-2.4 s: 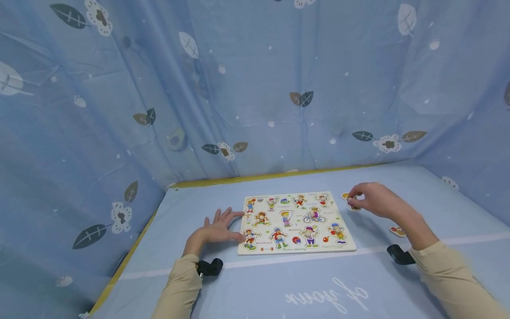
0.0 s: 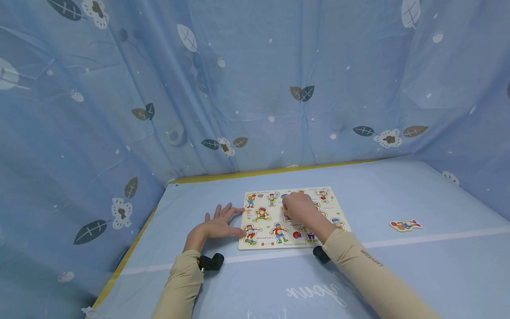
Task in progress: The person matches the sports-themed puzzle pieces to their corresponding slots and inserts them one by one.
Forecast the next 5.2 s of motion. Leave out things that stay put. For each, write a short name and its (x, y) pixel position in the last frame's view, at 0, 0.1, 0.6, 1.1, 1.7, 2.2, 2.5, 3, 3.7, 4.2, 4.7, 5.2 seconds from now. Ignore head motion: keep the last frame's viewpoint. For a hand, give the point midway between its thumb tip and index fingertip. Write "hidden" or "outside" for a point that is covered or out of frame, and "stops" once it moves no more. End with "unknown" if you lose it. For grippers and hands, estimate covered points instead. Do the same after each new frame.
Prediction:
right hand: (283, 214) (283, 213) (283, 215) (284, 218) (284, 214) (304, 213) (328, 217) (373, 220) (407, 224) (408, 227) (409, 227) (404, 223)

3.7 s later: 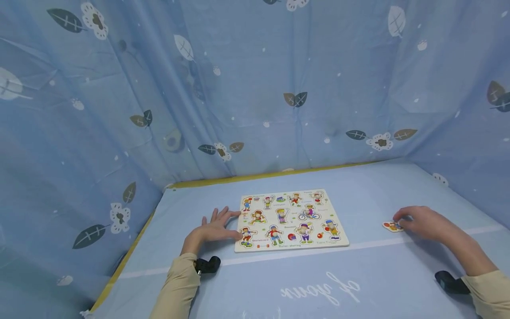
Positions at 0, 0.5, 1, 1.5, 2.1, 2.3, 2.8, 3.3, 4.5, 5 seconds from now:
puzzle piece of a child in orange and blue with a red cap: (396, 226) (396, 226) (396, 226) (390, 221) (364, 203) (351, 198) (327, 198) (299, 195) (242, 203) (244, 204)
right hand: (397, 224) (399, 227) (399, 227) (395, 223) (362, 206) (349, 201) (325, 200) (297, 198) (241, 204) (247, 210)

